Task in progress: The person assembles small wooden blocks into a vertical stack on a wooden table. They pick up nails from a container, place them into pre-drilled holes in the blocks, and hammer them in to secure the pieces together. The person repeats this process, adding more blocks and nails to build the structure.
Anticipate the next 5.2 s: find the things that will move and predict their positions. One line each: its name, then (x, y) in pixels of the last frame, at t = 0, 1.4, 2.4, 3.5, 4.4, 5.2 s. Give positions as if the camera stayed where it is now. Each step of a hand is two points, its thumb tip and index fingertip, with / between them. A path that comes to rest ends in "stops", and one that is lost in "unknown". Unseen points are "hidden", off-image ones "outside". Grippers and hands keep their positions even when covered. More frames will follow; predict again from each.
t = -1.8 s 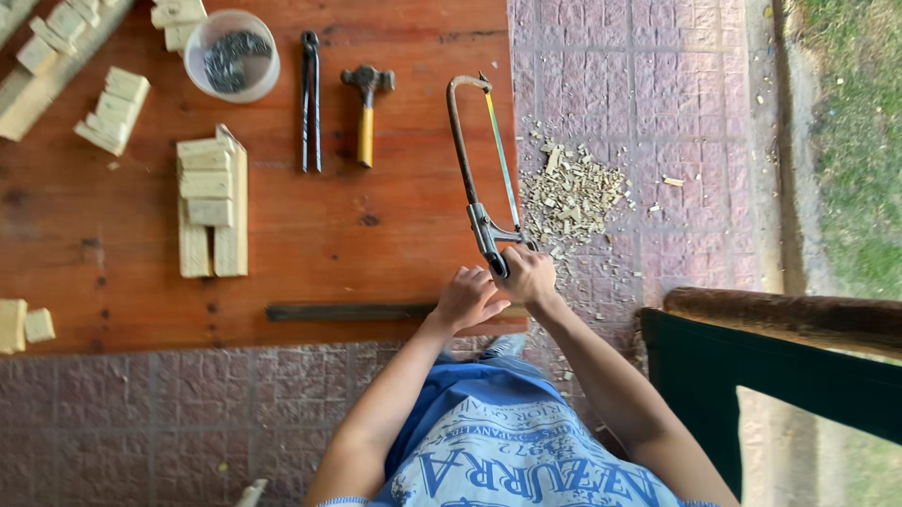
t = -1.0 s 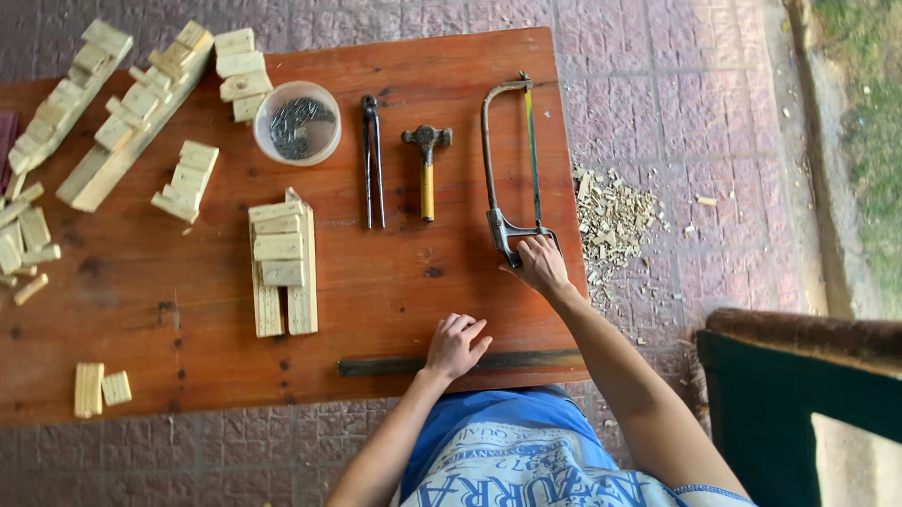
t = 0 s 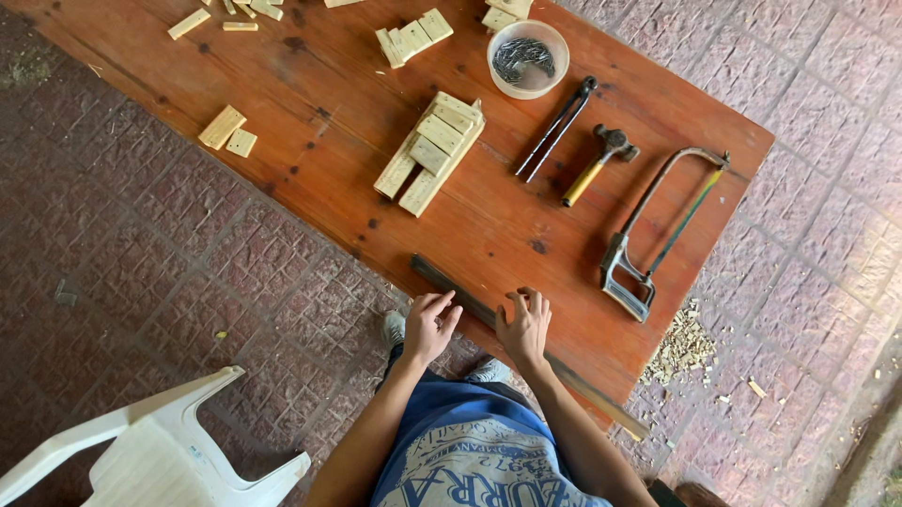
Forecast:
rectangular pre-drilled wooden block: (221, 127) (221, 127) (236, 106) (380, 194) (415, 181) (413, 178)
left hand: (459, 305)/(454, 291) (221, 162)/(217, 155) (193, 95)/(198, 87) (348, 183)/(352, 169) (396, 159)/(395, 153) (391, 155)/(386, 148)
right hand: (503, 306)/(509, 293) (293, 148)/(293, 144) (233, 103)/(246, 89) (380, 204)/(390, 201) (425, 186)/(430, 183) (423, 181)/(431, 185)

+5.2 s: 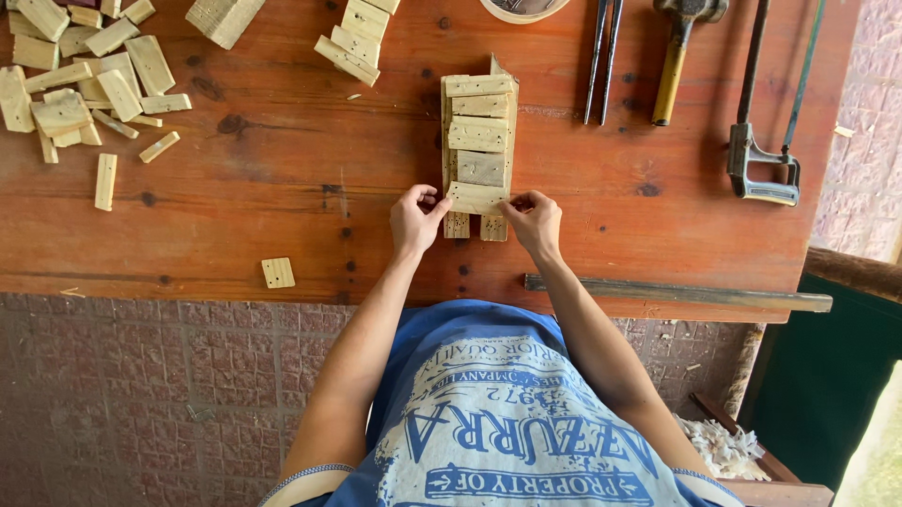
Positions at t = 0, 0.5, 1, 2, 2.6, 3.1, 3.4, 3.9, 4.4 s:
left hand: (449, 199)/(436, 192) (458, 191)/(450, 184) (475, 205)/(465, 194) (494, 142)/(486, 126) (508, 98)/(489, 76) (533, 35)/outside (529, 39)/outside (524, 43)/outside (498, 88)/(492, 59)
right hand: (500, 206)/(509, 202) (509, 200)/(516, 200) (501, 202)/(511, 201) (523, 150)/(528, 156) (523, 74)/(529, 78) outside outside (550, 6)/(546, 8) (577, 35)/(569, 31)

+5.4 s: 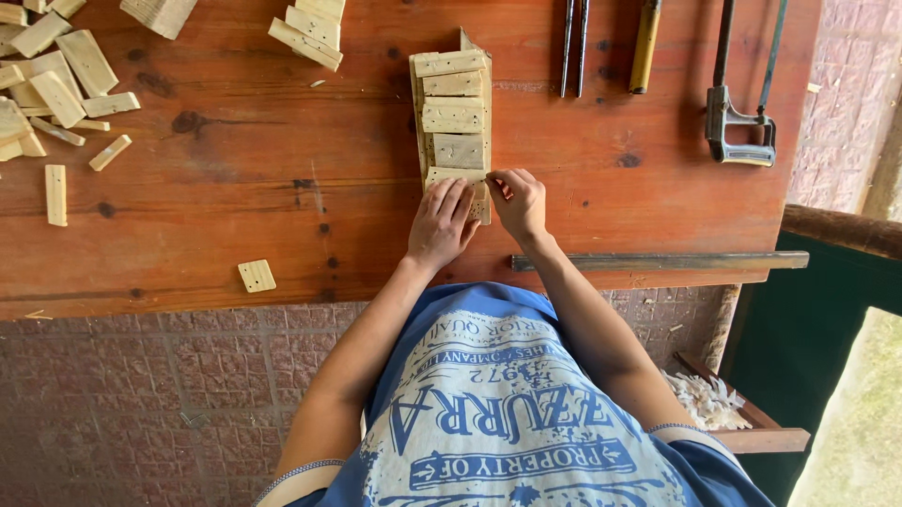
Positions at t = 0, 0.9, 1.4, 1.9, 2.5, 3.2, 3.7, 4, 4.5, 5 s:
yellow-handled hammer: (647, 31) (647, 31) (647, 31) (647, 31) (647, 31) (647, 31) (647, 31) (642, 13) (622, 133) (630, 124)
left hand: (482, 219)/(473, 190) (476, 218)/(466, 188) (440, 202)/(424, 180) (439, 199)/(426, 182) (437, 198)/(425, 183) (552, 212)/(562, 186) (596, 190)/(595, 176) (600, 185)/(599, 174) (604, 180)/(602, 169) (593, 202)/(595, 192)
right hand: (490, 178)/(490, 175) (483, 188)/(480, 187) (486, 183)/(485, 180) (483, 184)/(480, 184) (475, 189)/(470, 189) (543, 225)/(545, 220) (641, 128)/(641, 138) (635, 76)/(653, 93) (621, 170)/(642, 172) (644, 165)/(653, 158)

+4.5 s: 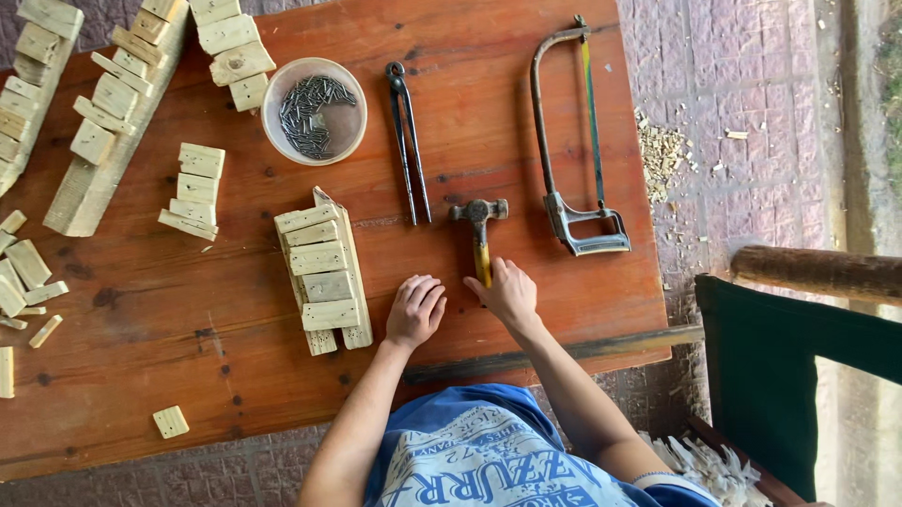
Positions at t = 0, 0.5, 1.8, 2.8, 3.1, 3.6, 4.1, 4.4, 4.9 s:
yellow-handled hammer: (481, 242) (493, 232) (367, 332) (372, 330) (381, 330) (413, 345) (445, 293) (470, 229) (471, 169)
left hand: (446, 297)/(444, 287) (430, 323)/(430, 313) (337, 356)/(305, 325) (335, 356)/(303, 325) (332, 355)/(306, 324) (339, 315)/(340, 318) (420, 321)/(418, 309) (444, 319)/(440, 300) (444, 313)/(441, 294)
right hand: (469, 282)/(494, 279) (501, 270)/(511, 261) (370, 367)/(372, 356) (379, 363)/(378, 353) (382, 367)/(381, 353) (412, 381)/(411, 362) (441, 325)/(451, 304) (468, 259)/(481, 240) (465, 203)/(480, 182)

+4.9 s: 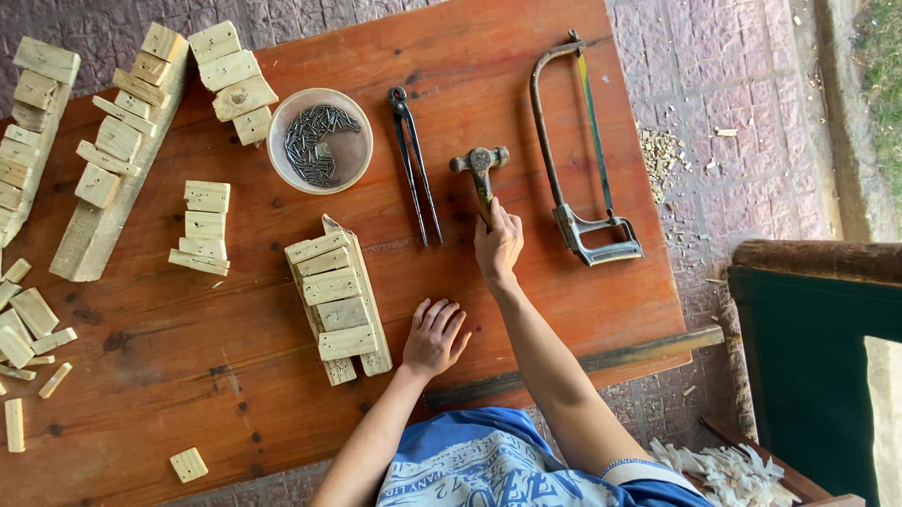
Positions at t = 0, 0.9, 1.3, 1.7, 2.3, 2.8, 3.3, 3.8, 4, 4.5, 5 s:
small steel nail: hidden hidden hidden hidden hidden (373, 197) (412, 323) (347, 360) (336, 349) (324, 347) (322, 349)
left hand: (469, 331)/(464, 312) (412, 285)/(404, 272) (343, 215)/(319, 187) (349, 207)/(328, 180) (355, 211)/(334, 180) (351, 236)/(320, 203) (330, 359)/(294, 343) (330, 359)/(313, 341) (326, 361)/(314, 342) stops
right hand: (479, 219)/(494, 197) (448, 256)/(443, 250) (382, 214)/(380, 211) (361, 132)/(358, 122) (353, 123)/(357, 121) (372, 196)/(368, 192) (414, 322)/(411, 321) (352, 357)/(346, 356) (341, 353)/(336, 347) (329, 349)/(325, 345) (327, 349)/(322, 348)

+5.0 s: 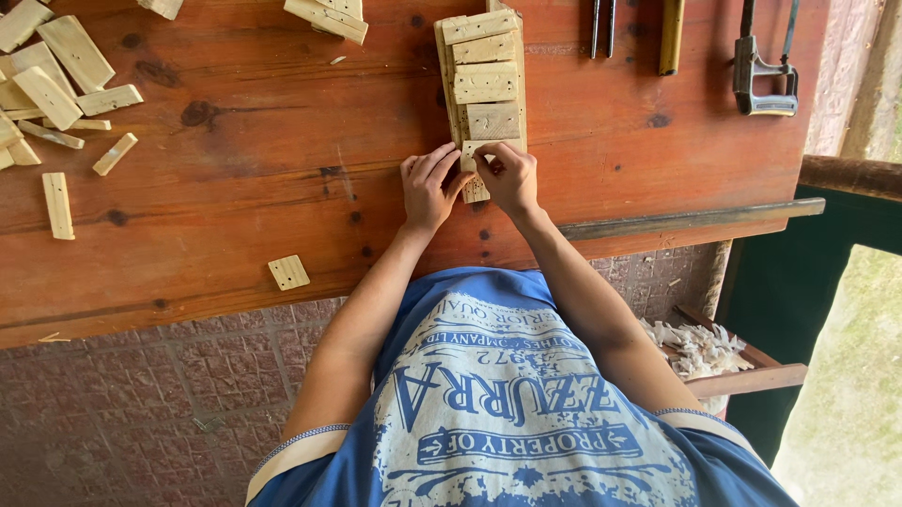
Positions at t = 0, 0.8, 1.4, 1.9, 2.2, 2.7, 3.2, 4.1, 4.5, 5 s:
yellow-handled hammer: (672, 28) (672, 28) (672, 28) (672, 28) (672, 28) outside (659, 19) (565, 146) (504, 154) (503, 162)
left hand: (477, 173)/(460, 152) (477, 177)/(462, 155) (488, 181)/(478, 161) (612, 158)/(616, 145) (653, 130)/(653, 112) (655, 120)/(653, 106) (663, 125)/(655, 102) (544, 209)/(532, 205) (495, 171)/(465, 151) (493, 172)/(463, 150)
right hand: (478, 156)/(477, 152) (473, 167)/(470, 166) (527, 190)/(524, 185) (620, 178)/(618, 169) (652, 160)/(648, 150) (694, 10)/outside (692, 7)/outside (576, 183)/(573, 169) (525, 200)/(525, 183) (522, 207)/(523, 191)

